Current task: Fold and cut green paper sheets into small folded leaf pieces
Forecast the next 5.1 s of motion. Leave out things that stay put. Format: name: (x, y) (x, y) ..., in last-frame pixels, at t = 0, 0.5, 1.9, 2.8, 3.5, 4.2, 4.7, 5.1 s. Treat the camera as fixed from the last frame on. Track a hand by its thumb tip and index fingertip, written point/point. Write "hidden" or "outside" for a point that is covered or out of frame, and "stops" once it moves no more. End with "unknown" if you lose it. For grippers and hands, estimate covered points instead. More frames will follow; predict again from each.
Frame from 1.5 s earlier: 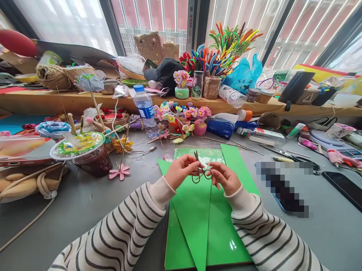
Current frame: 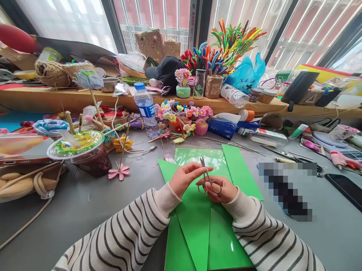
small metal scissors: (208, 179) (206, 179) (223, 164) (218, 185) (220, 194) (217, 189) stops
creased green paper sheet: (192, 208) (192, 208) (193, 217) (200, 203) (199, 209) stops
left hand: (206, 169)/(205, 172) (206, 170)/(203, 174) (204, 201)/(201, 175) (204, 171)/(195, 177) (206, 175)/(194, 180) stops
right hand: (207, 184)/(199, 184) (210, 188)/(201, 189) (216, 172)/(220, 176) (217, 196)/(226, 200) (216, 201)/(224, 208) (215, 194)/(225, 206) (218, 195)/(220, 208) (215, 194)/(220, 207)

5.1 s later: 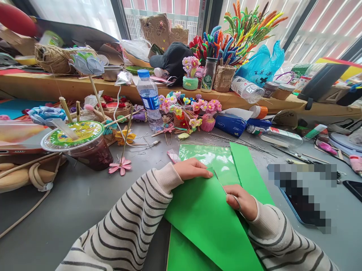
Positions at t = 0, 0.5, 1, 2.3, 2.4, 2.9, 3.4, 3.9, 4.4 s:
right hand: (224, 198)/(228, 211) (222, 195)/(231, 206) (224, 194)/(228, 207) (225, 195)/(222, 209) (226, 195)/(221, 209) (225, 193)/(221, 206) (229, 194)/(226, 204) (226, 199)/(226, 210) (226, 198)/(227, 210)

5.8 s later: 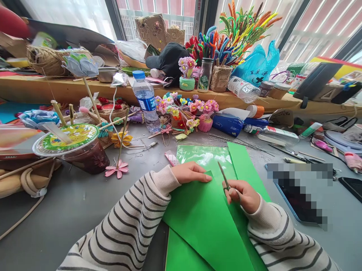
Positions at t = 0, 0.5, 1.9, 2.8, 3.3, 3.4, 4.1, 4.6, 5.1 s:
small metal scissors: (226, 182) (222, 190) (223, 190) (232, 169) (223, 159) stops
creased green paper sheet: (204, 216) (202, 204) (183, 147) (186, 151) (185, 152) (186, 153) (203, 155) (204, 158) (204, 160)
left hand: (214, 179)/(197, 182) (206, 166)/(193, 172) (190, 164)/(188, 160) (187, 162)/(173, 169) (188, 164)/(179, 169) (188, 164)/(179, 169) (168, 152)/(168, 148) (172, 165)/(171, 163) (174, 166)/(171, 168)
right hand: (228, 190)/(230, 203) (215, 200)/(229, 199) (221, 200)/(219, 209) (226, 175)/(230, 173) (209, 188)/(216, 195) (209, 188)/(217, 196) (239, 177)/(240, 182) (237, 173)/(240, 174) (234, 170)/(238, 171)

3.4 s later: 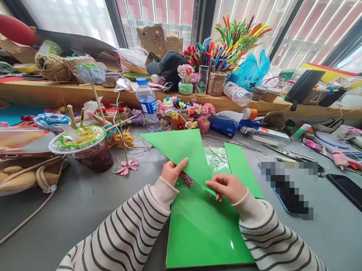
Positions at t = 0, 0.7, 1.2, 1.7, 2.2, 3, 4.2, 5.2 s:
creased green paper sheet: (185, 152) (200, 154) (201, 157) (201, 159) (198, 155) (197, 188) (201, 205) (201, 204)
left hand: (187, 162)/(179, 167) (168, 151)/(168, 148) (172, 164)/(171, 162) (174, 164)/(171, 167) (176, 165)/(168, 167) (174, 188)/(162, 195) (208, 242)/(206, 197) (193, 217)/(195, 185)
right hand: (206, 183)/(213, 190) (234, 174)/(235, 179) (232, 171)/(235, 172) (229, 167)/(234, 169) (225, 167)/(222, 157) (236, 190)/(226, 193) (204, 193)/(198, 176) unknown

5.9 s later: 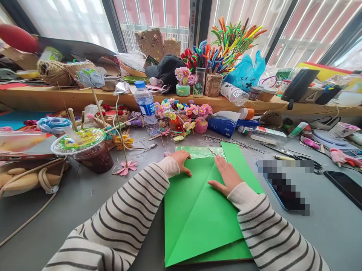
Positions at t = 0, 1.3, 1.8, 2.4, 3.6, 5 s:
creased green paper sheet: (200, 202) (218, 150) (204, 161) (198, 168) (205, 209) (207, 212)
left hand: (191, 175)/(190, 160) (191, 159)/(190, 160) (189, 161)/(189, 161) (190, 158)/(192, 160) (197, 167)/(195, 170) (196, 167)/(194, 171)

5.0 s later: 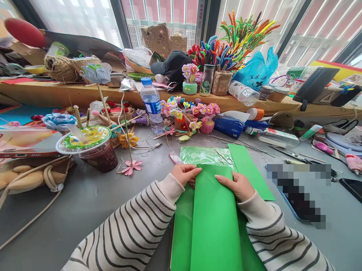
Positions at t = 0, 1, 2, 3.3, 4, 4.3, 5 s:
right hand: (218, 178)/(216, 176) (217, 178)/(216, 178) (218, 177)/(217, 176) (226, 168)/(230, 168) (227, 168)/(228, 170) (224, 169)/(231, 177) (221, 173)/(228, 181)

